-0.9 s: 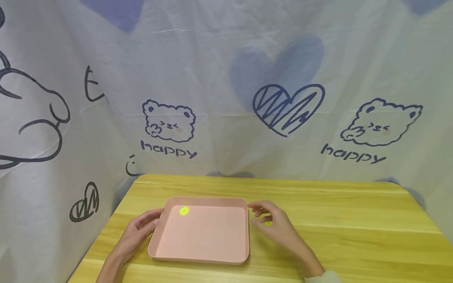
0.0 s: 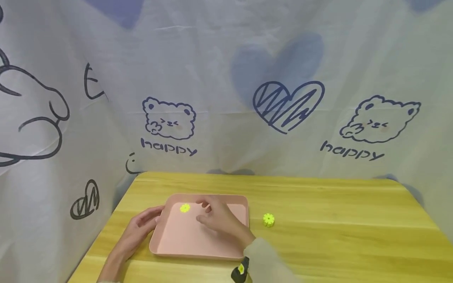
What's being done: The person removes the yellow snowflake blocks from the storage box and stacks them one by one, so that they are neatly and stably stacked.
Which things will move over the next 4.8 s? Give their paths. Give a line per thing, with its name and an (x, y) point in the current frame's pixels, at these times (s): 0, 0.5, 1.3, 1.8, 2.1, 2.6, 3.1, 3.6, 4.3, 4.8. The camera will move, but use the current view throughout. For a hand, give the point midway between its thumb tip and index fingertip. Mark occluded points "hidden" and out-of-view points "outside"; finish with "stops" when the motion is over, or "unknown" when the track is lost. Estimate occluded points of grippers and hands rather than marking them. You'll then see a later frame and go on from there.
yellow snowflake block: (185, 208) (185, 208) (182, 213) (185, 215) (185, 216) (199, 207) (209, 209) (218, 212) (229, 216) (239, 218)
right hand: (196, 206) (188, 205) (185, 208) (189, 210) (189, 209) (198, 203) (209, 203) (216, 206) (226, 214) (236, 214)

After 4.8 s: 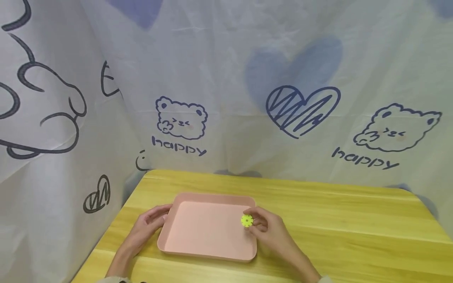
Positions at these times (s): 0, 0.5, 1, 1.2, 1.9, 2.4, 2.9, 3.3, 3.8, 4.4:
yellow snowflake block: (247, 221) (261, 219) (270, 215) (273, 215) (278, 216) (278, 221) stops
right hand: (244, 217) (257, 215) (267, 213) (269, 213) (274, 213) (275, 217) stops

